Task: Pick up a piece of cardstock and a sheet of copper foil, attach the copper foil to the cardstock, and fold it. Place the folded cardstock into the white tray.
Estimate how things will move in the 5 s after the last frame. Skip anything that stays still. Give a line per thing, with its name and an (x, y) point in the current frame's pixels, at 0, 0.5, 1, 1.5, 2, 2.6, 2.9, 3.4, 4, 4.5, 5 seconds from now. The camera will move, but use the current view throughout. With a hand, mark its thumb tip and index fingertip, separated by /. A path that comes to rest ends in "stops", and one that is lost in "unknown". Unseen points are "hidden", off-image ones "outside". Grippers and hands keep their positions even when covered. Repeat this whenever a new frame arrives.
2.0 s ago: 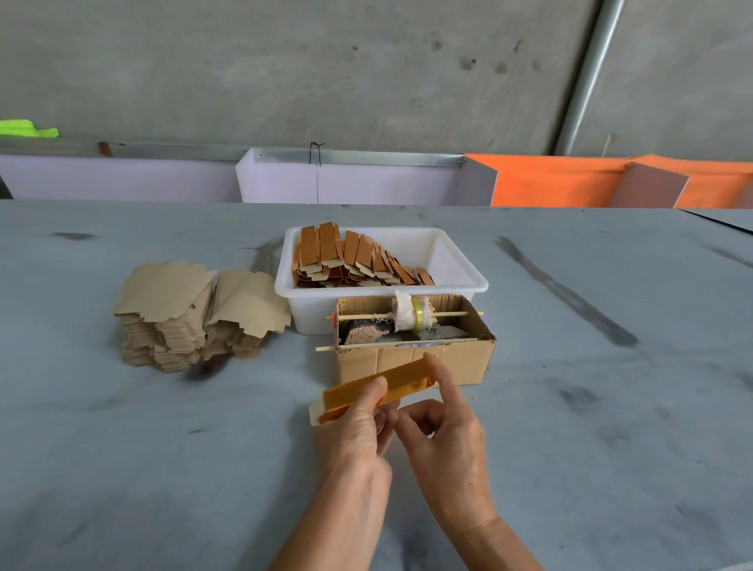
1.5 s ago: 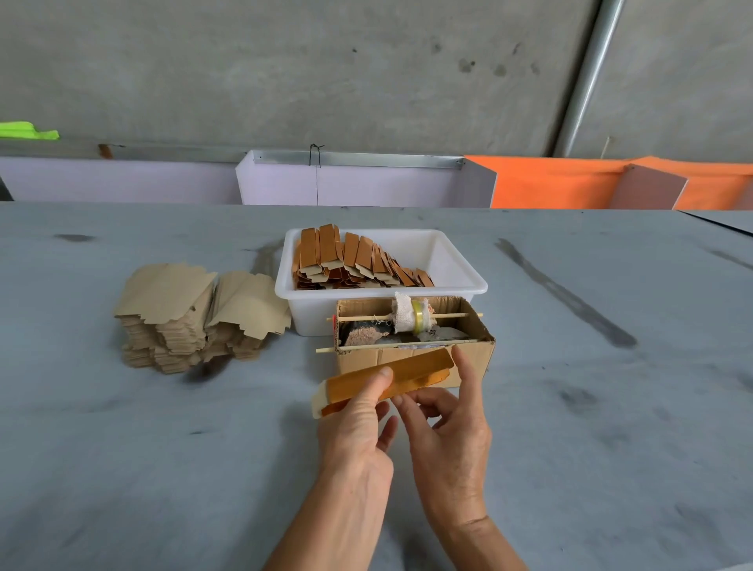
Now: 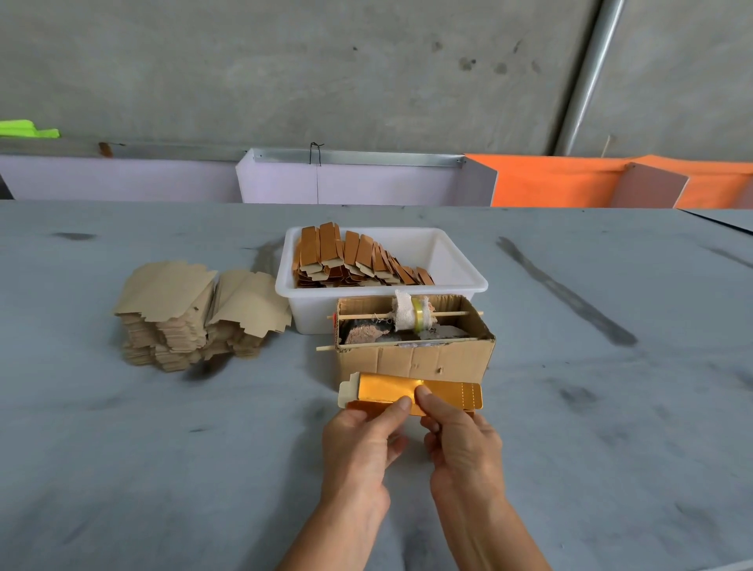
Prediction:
copper foil cardstock: (412, 393) (400, 389) (402, 337) (389, 289) (364, 230) (353, 245) (352, 240) (351, 247) stops
copper foil cardstock: (249, 299) (249, 299) (249, 299) (249, 299) (249, 299) (249, 299) (249, 299) (249, 299) (248, 295) (231, 287) (332, 328)
left hand: (411, 403)/(402, 401) (376, 388)/(380, 398) (371, 358)/(366, 358) (366, 302)/(361, 296) (353, 244)/(353, 230) (347, 256)/(355, 258) (326, 251)/(344, 238) (212, 318)/(217, 280) (183, 336)/(195, 305) (188, 328)/(187, 303) (283, 313)/(273, 295)
right hand: (410, 393)/(431, 400) (420, 394)/(431, 396) (393, 352)/(398, 362) (388, 294)/(389, 300) (373, 245)/(367, 239) (359, 255)/(355, 260) (358, 242)/(347, 233) (247, 309)/(251, 305) (268, 379)/(257, 350) (276, 344)/(256, 323) (367, 330)/(368, 351)

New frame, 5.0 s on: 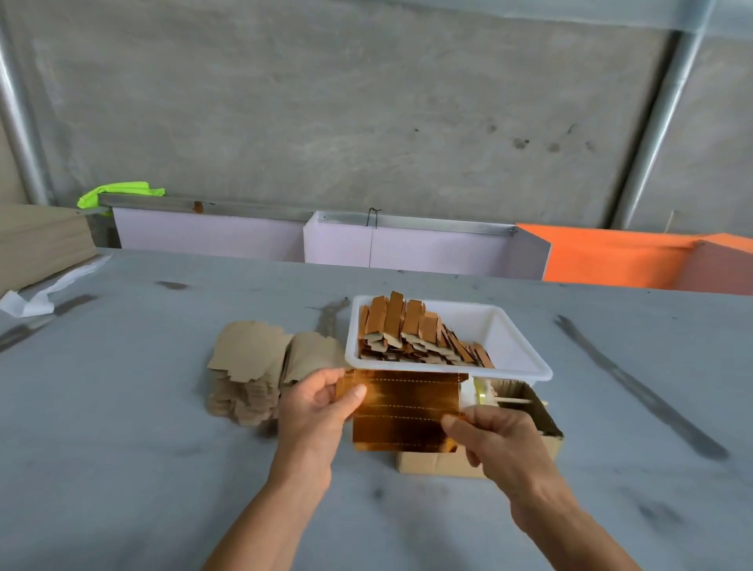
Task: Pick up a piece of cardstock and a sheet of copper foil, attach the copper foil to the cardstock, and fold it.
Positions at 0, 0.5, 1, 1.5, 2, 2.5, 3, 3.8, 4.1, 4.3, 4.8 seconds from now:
copper foil cardstock: (404, 410) (473, 498) (468, 538) (463, 532) (464, 534) (465, 534) (450, 526) (444, 538) (448, 547) stops
left hand: (361, 390)/(355, 373) (417, 482)/(424, 484) outside (430, 531)/(423, 538) (423, 537)/(418, 540) outside outside (424, 491)/(412, 465) (432, 507)/(424, 499) (430, 505)/(421, 503) (440, 522)/(424, 507)
right hand: (440, 419)/(442, 442) (523, 499)/(526, 498) outside (512, 538)/(506, 552) (512, 564)/outside outside outside (475, 510)/(468, 499) (479, 520)/(478, 510) (484, 522)/(479, 510) (489, 524)/(483, 513)

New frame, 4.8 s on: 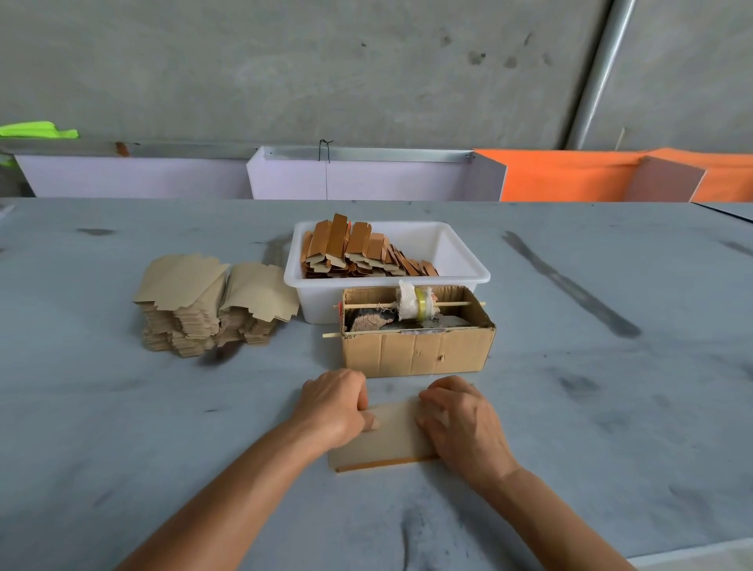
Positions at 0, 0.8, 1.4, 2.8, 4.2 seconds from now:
copper foil cardstock: (389, 436) (388, 439) (390, 445) (390, 445) (405, 393)
left hand: (382, 412)/(365, 401) (368, 401)/(374, 399) (331, 453)/(343, 451) (372, 460)/(366, 429) (368, 401)/(364, 397)
right hand: (426, 407)/(422, 401) (418, 407)/(412, 411) (429, 436)/(419, 442) (439, 434)/(416, 417) (450, 403)/(441, 413)

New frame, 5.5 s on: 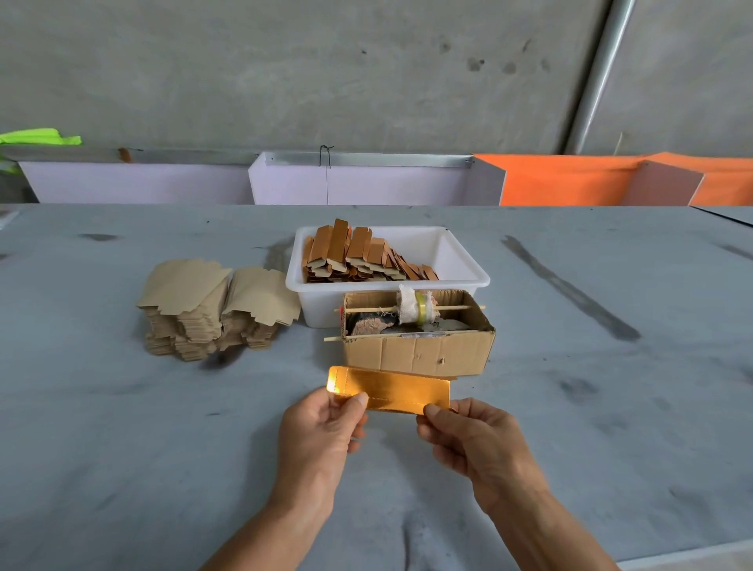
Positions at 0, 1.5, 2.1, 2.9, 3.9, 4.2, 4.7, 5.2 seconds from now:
copper foil cardstock: (389, 390) (403, 385) (429, 405) (411, 403) (430, 395) (424, 381) (404, 376) (405, 370)
left hand: (362, 393)/(362, 407) (374, 384)/(392, 396) (401, 411)/(402, 418) (404, 435)/(406, 415) (407, 415)/(391, 387) (423, 403)/(413, 392) (396, 387)/(389, 388) (403, 379)/(396, 381)
right hand: (422, 411)/(431, 415) (428, 405)/(429, 404) (453, 409)/(449, 402) (421, 424)/(409, 412) (440, 392)/(445, 396) (439, 380)/(443, 383) (424, 389)/(432, 393) (427, 382)/(432, 381)

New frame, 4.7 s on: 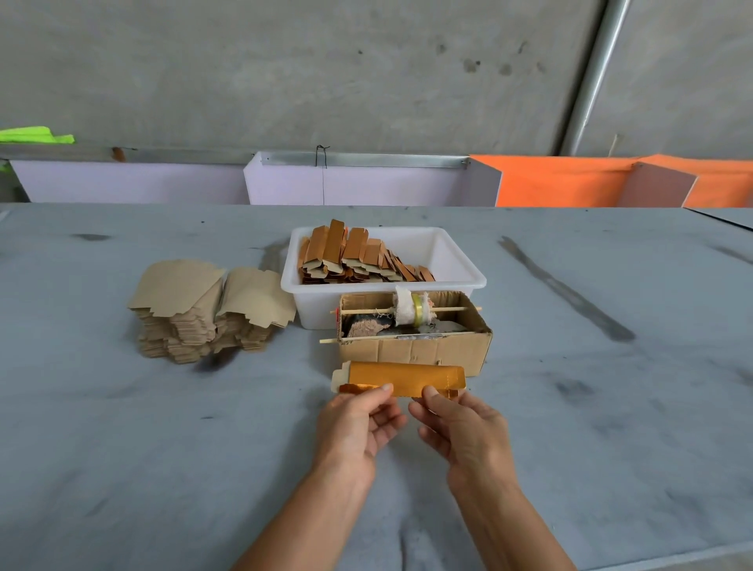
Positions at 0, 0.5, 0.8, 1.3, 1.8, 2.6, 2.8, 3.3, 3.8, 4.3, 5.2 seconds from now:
copper foil cardstock: (400, 379) (401, 372) (400, 371) (393, 366) (389, 368) stops
left hand: (392, 389)/(385, 391) (399, 382)/(393, 384) (398, 382)/(397, 385) (390, 378)/(386, 377) (386, 382)/(384, 381) (384, 381)/(381, 381) (384, 381)/(380, 381) (382, 379)/(380, 381) stops
right hand: (421, 392)/(428, 396) (424, 385)/(428, 384) (429, 381)/(431, 379) (461, 362)/(454, 368) (428, 382)/(427, 382) (424, 381)/(422, 382) (422, 381)/(421, 383) (432, 378)/(427, 379) (456, 306)/(445, 310) (429, 319)/(439, 316) (419, 327)/(435, 310)

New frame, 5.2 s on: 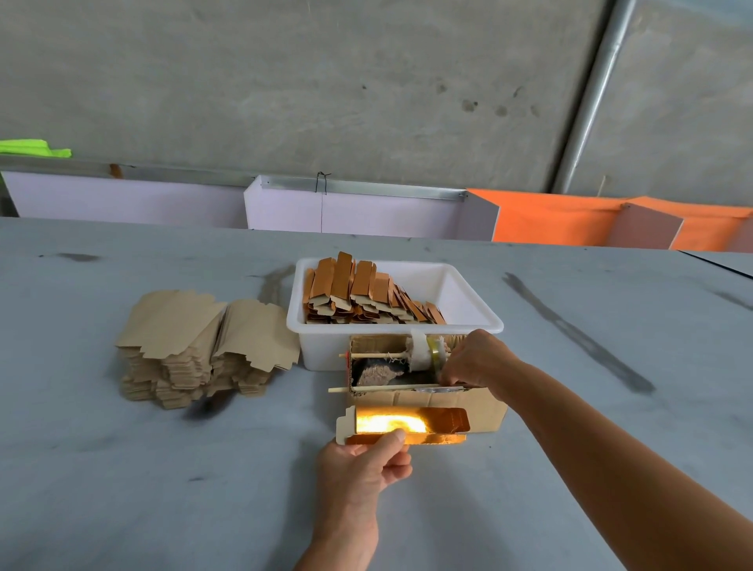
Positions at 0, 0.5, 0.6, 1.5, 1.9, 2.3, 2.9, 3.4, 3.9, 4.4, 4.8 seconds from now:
copper foil cardstock: (404, 425) (405, 418) (405, 417) (411, 419) (416, 415) (416, 410) (415, 413) (416, 415) (414, 414) (417, 423) (413, 436)
left hand: (403, 433)/(399, 442) (400, 429)/(398, 431) (399, 428)/(398, 431) (404, 424)/(398, 431) (413, 419)/(400, 422) (416, 414)/(403, 420) (414, 422)/(407, 420) (414, 422)/(407, 419) (413, 424)/(407, 425) (417, 433)/(412, 435) (413, 447)/(416, 444)
right hand: (435, 374)/(451, 355) (439, 365)/(446, 362) (442, 365)/(445, 364) (448, 390)/(448, 399) (448, 382)/(449, 392) (452, 381)/(454, 391) (454, 392)/(461, 406) (454, 396)/(459, 414) (457, 402)/(458, 418) (447, 437)/(453, 452) (428, 453)/(437, 468)

